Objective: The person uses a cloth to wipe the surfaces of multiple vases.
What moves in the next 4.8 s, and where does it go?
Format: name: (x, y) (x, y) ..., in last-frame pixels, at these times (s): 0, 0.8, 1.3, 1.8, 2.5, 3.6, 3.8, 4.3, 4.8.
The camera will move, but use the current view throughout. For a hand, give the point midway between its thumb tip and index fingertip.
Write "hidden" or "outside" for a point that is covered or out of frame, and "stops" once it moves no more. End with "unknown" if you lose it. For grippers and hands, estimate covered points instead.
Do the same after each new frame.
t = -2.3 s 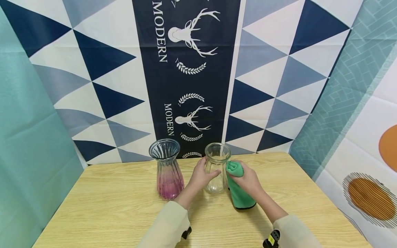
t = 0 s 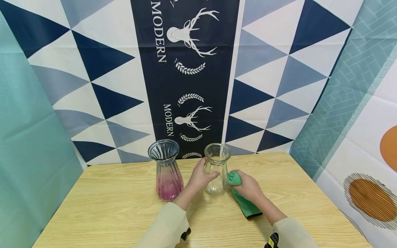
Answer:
green cleaning cloth: (243, 196) (239, 182) (238, 182) (242, 194) (240, 183) (243, 192) (243, 193) (241, 188) (238, 182)
right hand: (238, 178) (237, 164) (236, 164) (238, 176) (237, 165) (237, 174) (237, 175) (237, 169) (236, 164)

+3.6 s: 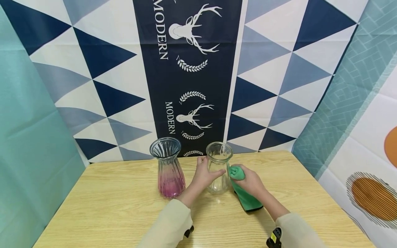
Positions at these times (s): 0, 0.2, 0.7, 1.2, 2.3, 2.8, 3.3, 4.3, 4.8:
green cleaning cloth: (244, 190) (245, 192) (243, 186) (240, 180) (245, 192) (241, 182) (240, 180) (244, 190) (241, 180)
right hand: (239, 172) (239, 173) (239, 168) (238, 162) (239, 174) (238, 163) (238, 162) (238, 170) (238, 161)

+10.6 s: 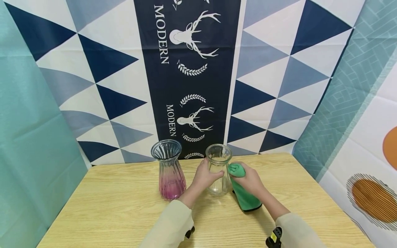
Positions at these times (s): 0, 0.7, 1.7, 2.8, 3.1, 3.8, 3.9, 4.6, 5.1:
green cleaning cloth: (243, 188) (241, 183) (244, 191) (242, 184) (243, 189) (246, 195) (246, 193) (240, 179) (242, 183)
right hand: (239, 169) (238, 164) (239, 171) (239, 166) (239, 170) (240, 176) (240, 175) (239, 161) (239, 165)

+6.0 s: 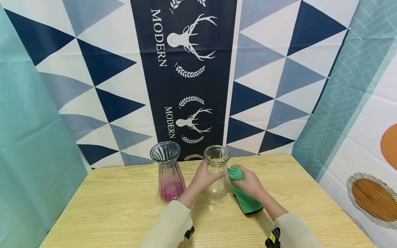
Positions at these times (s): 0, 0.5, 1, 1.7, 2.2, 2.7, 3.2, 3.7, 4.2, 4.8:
green cleaning cloth: (243, 192) (240, 182) (239, 184) (243, 197) (242, 191) (238, 182) (238, 184) (242, 193) (240, 188) (238, 183)
right hand: (239, 172) (237, 164) (236, 166) (238, 178) (237, 172) (236, 165) (235, 166) (237, 175) (236, 170) (235, 166)

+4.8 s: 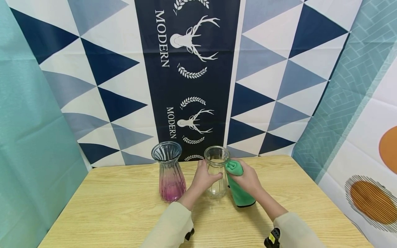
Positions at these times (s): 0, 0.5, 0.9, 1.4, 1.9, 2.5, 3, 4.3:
green cleaning cloth: (238, 184) (242, 194) (243, 197) (241, 188) (240, 184) (242, 191) (246, 200) (240, 184)
right hand: (236, 167) (237, 176) (238, 179) (237, 170) (237, 165) (238, 172) (238, 182) (236, 167)

